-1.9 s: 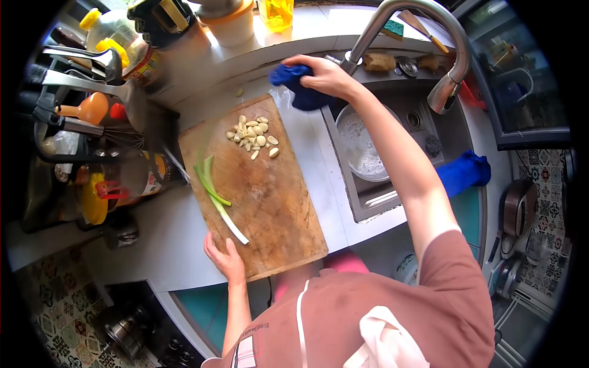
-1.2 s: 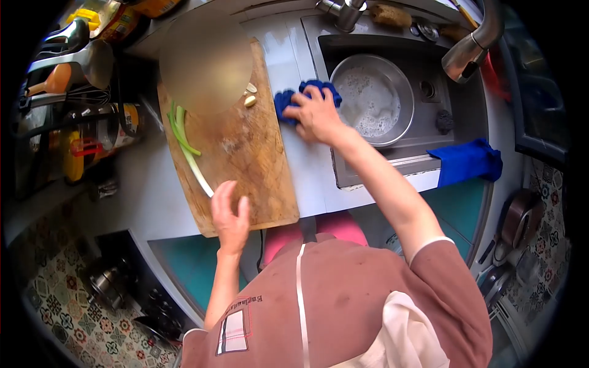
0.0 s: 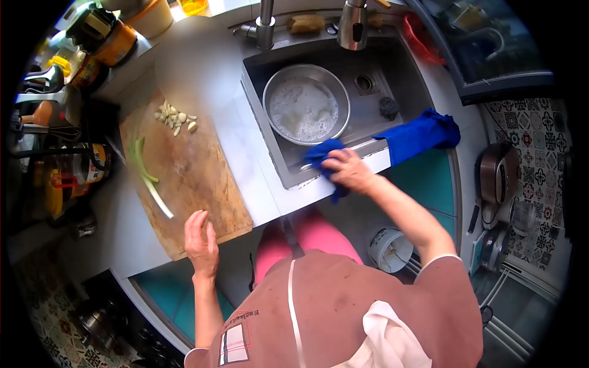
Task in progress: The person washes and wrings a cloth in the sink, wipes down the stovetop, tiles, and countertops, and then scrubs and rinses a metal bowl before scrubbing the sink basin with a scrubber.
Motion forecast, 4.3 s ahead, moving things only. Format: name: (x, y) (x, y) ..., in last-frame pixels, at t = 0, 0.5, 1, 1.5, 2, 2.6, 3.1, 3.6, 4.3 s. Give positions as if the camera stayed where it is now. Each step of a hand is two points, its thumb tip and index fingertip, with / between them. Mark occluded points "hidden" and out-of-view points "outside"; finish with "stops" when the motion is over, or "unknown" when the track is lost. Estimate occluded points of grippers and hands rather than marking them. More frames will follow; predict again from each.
blue cleaning cloth: (329, 162) (328, 87) (298, 119) (320, 101) (307, 121) (304, 106) (303, 101) (304, 100) (310, 115)
left hand: (210, 226)/(206, 213) (314, 143)/(308, 128) (291, 115)/(284, 117) (297, 101)/(298, 103) (283, 112)/(288, 112) (297, 102)/(294, 109) (292, 102)/(303, 101) (291, 98)/(299, 101) (298, 105)/(300, 108)
right hand: (337, 180)/(338, 179) (340, 106)/(325, 99) (306, 102)/(300, 91) (313, 89)/(318, 88) (308, 100)/(305, 95) (310, 110)/(311, 98) (311, 92)/(312, 99) (307, 100)/(304, 95) (307, 90)/(310, 93)

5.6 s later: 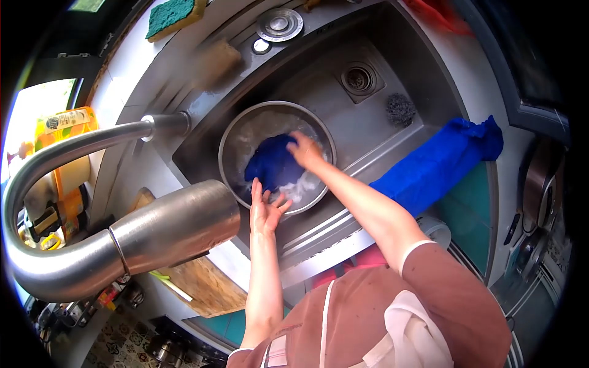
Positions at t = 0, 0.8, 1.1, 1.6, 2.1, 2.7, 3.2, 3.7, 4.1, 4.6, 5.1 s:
blue cleaning cloth: (274, 162) (274, 159) (263, 185) (260, 189) (270, 168) (286, 196) (264, 203) (266, 194) (263, 169) (248, 257) (265, 211)
left hand: (254, 182)/(259, 178) (252, 185)/(257, 180) (258, 181)/(270, 174) (268, 191)/(271, 179) (279, 207)/(251, 191) (276, 206)/(274, 168) (217, 205)/(231, 165) (249, 183)/(256, 161) (275, 159)/(256, 160) (199, 245)/(205, 224) (264, 183)/(262, 193)
right hand: (280, 148)/(282, 143) (282, 147)/(284, 140) (261, 189)/(259, 182) (260, 189)/(258, 183) (288, 169)/(279, 156) (288, 156)/(266, 182) (267, 190)/(244, 210) (272, 221)/(266, 219) (273, 189)/(283, 177) (256, 234)/(223, 262) (264, 236)/(263, 226)

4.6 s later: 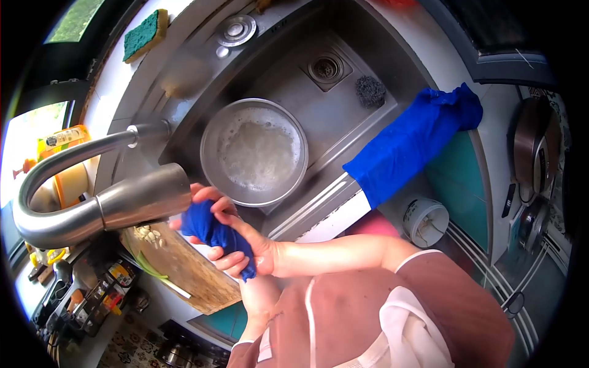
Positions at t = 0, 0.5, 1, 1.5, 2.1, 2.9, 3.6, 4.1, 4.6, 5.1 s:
blue cleaning cloth: (217, 235) (232, 194) (273, 163) (265, 204) (275, 229) (267, 284) (330, 348) (416, 339) hidden outside
left hand: (177, 227)/(178, 207) (227, 169)/(227, 177) (243, 182)/(237, 180) (240, 200)/(243, 189) (250, 251)/(243, 216) (221, 310)/(237, 306) outside/(289, 353) unknown
right hand: (221, 212)/(197, 241) (234, 218)/(235, 210) (282, 177)/(284, 152) (282, 210)/(271, 188) (283, 218)/(273, 198) (288, 237)/(276, 229) (384, 340)/(351, 314) unknown

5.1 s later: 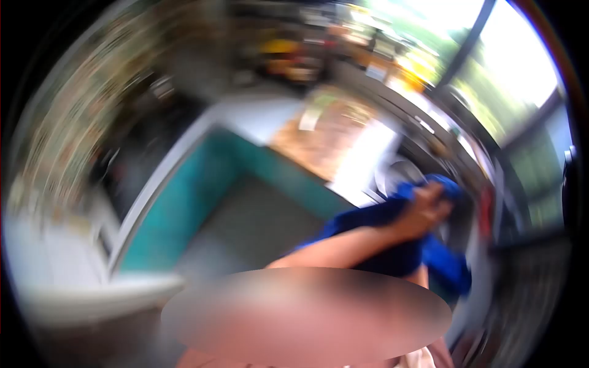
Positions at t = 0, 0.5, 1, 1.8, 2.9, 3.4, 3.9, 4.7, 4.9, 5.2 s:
blue cleaning cloth: (387, 230) (394, 252) (389, 290) (395, 267) (385, 246) (432, 264) (382, 261) (382, 223) stops
left hand: (449, 209)/(446, 200) (437, 267)/(445, 253) (437, 293)/(443, 290) (411, 240)/(414, 230) (373, 216)/(372, 214) (427, 216)/(430, 216) (392, 212)/(396, 214) (393, 241)/(393, 238) (404, 241)/(404, 238) (413, 238)/(415, 233)
right hand: (432, 228)/(423, 225) (450, 251)/(441, 250) (445, 321)/(448, 314) (469, 276)/(469, 273) (437, 241)/(435, 238) (468, 257)/(469, 245) (446, 265)/(446, 260) (466, 205)/(462, 202) (506, 208)/(505, 204) (538, 215)/(542, 215)

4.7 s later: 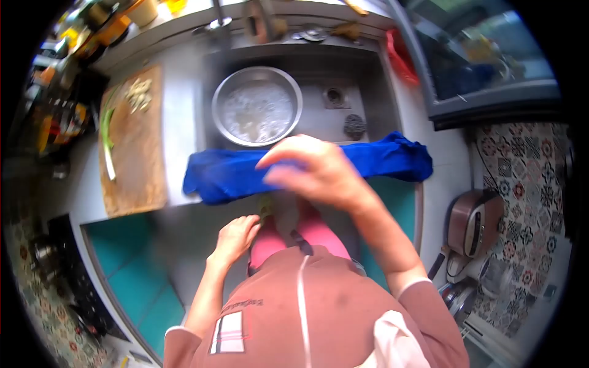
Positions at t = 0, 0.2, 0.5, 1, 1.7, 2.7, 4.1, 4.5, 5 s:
steel wool scrubber: (354, 126) (354, 126) (354, 126) (354, 126) (354, 126) (342, 87) (250, 110) (264, 90) (285, 98)
left hand: (256, 226)/(254, 221) (263, 227)/(263, 220) (277, 205)/(276, 196) (284, 206)/(281, 198) (280, 223)/(277, 225) (277, 217)/(274, 216) unknown
right hand: (285, 185)/(271, 181) (375, 311)/(350, 334) unknown

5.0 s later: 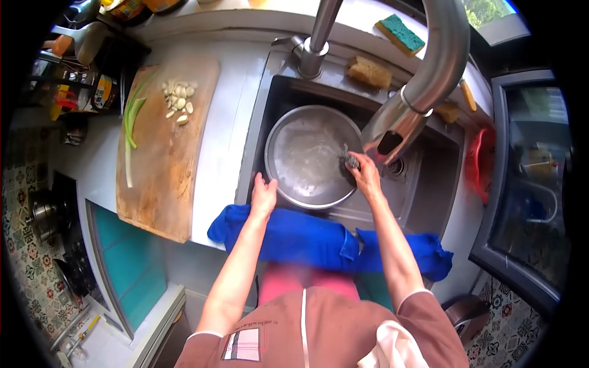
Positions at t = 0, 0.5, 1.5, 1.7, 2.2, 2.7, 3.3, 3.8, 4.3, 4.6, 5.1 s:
large metal bowl: (315, 157) (318, 159) (341, 169) (328, 162) (353, 180) (383, 186) (397, 180) (322, 200) (184, 221) (180, 234) (189, 234)
steel wool scrubber: (351, 163) (357, 167) (385, 169) (371, 159) (350, 127) (409, 145) (454, 201) (378, 172) (294, 147) (293, 169) (288, 163)
left hand: (273, 180)/(261, 171) (281, 181)/(275, 177) (297, 189)/(293, 186) (290, 185)/(286, 184) (329, 206)/(325, 206) (348, 209)/(346, 208) (361, 225)/(362, 230) (274, 237)/(276, 225) (160, 282)/(147, 265) (160, 292)/(148, 276) (163, 291)/(153, 275)
right hand: (350, 165)/(353, 154) (363, 159)/(367, 151) (391, 170)/(391, 155) (378, 153)/(376, 138) (349, 115)/(357, 107) (416, 133)/(425, 130) (466, 207)/(462, 201) (365, 183)/(366, 165) (301, 165)/(293, 154) (290, 176)/(282, 167) (283, 168)/(277, 158)

